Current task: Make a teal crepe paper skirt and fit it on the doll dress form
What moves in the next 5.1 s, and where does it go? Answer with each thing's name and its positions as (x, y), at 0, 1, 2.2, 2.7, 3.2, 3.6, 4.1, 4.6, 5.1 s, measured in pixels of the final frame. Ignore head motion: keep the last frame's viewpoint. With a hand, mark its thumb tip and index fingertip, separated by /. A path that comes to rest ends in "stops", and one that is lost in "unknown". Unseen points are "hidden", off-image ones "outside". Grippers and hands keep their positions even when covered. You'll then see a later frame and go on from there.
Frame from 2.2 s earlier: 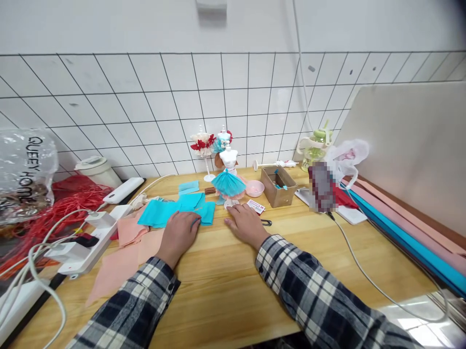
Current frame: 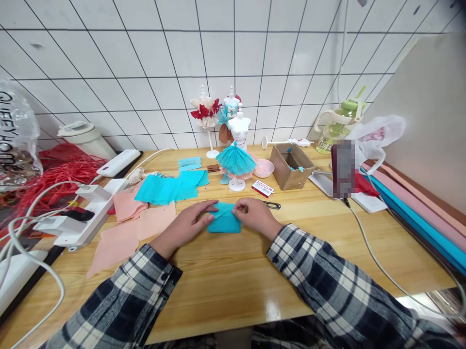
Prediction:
teal crepe paper sheet: (224, 218) (225, 213) (222, 212) (208, 184) stops
teal crepe paper sheet: (154, 189) (154, 189) (154, 189) (155, 186) (192, 206) (233, 228) (226, 216) (227, 213) (229, 212)
left hand: (213, 218)/(217, 202) (222, 230)/(225, 226) (219, 223)/(222, 222) (163, 193)/(156, 190) unknown
right hand: (233, 213)/(235, 216) (233, 204)/(237, 207) (226, 229)/(226, 224) (219, 207)/(215, 186) (229, 207)/(219, 198) (244, 224)/(233, 225) (236, 240)/(234, 233) (233, 228)/(237, 228) (232, 218)/(239, 225)

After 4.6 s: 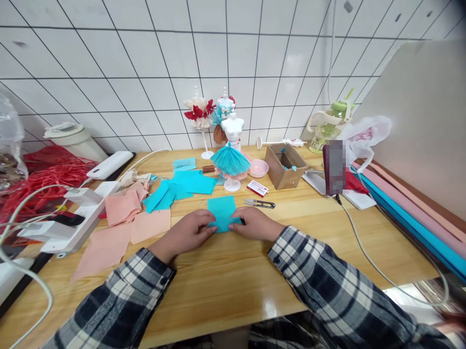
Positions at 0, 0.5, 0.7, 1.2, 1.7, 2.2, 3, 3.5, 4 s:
teal crepe paper sheet: (222, 213) (225, 212) (224, 212) (226, 213) (224, 212) (226, 211) (230, 212) (226, 218) (231, 215)
left hand: (217, 227)/(216, 231) (218, 236)/(219, 231) (219, 231)/(220, 228) (217, 230)/(219, 227) (216, 219)/(219, 207) (223, 225)/(222, 219) (223, 221)/(225, 222) (221, 220)/(223, 210) (226, 230)/(227, 225)
right hand: (229, 229)/(233, 229) (228, 219)/(235, 225) (229, 218)/(233, 220) (230, 228)/(225, 224) (230, 215)/(228, 200) (233, 212)/(232, 197) (232, 223)/(227, 209) (234, 218)/(228, 214) (232, 215)/(228, 206)

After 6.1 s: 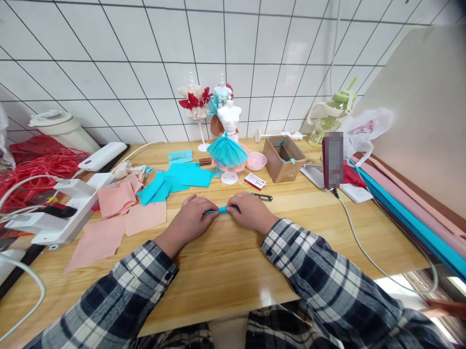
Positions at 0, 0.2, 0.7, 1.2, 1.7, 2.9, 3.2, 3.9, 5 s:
teal crepe paper sheet: (222, 210) (222, 211) (222, 211) (219, 214) (209, 202) (205, 201) (192, 193) (198, 195) (200, 198)
small black thread snips: (261, 197) (261, 197) (261, 197) (261, 197) (261, 197) (261, 197) (254, 194) (217, 204) hidden
left hand: (218, 213)/(218, 213) (218, 210)/(217, 213) (216, 210)/(214, 211) (213, 213)/(212, 215) (213, 203)/(221, 214) (214, 207)/(213, 207) (202, 199)/(199, 203) (209, 202)/(208, 203) (211, 204)/(210, 205)
right hand: (228, 209)/(230, 211) (228, 207)/(228, 207) (229, 207)/(232, 207) (226, 212)/(224, 210) (227, 209)/(220, 207) (223, 208)/(224, 209) (255, 197)/(258, 193) (221, 206)/(221, 216) (219, 207)/(222, 217)

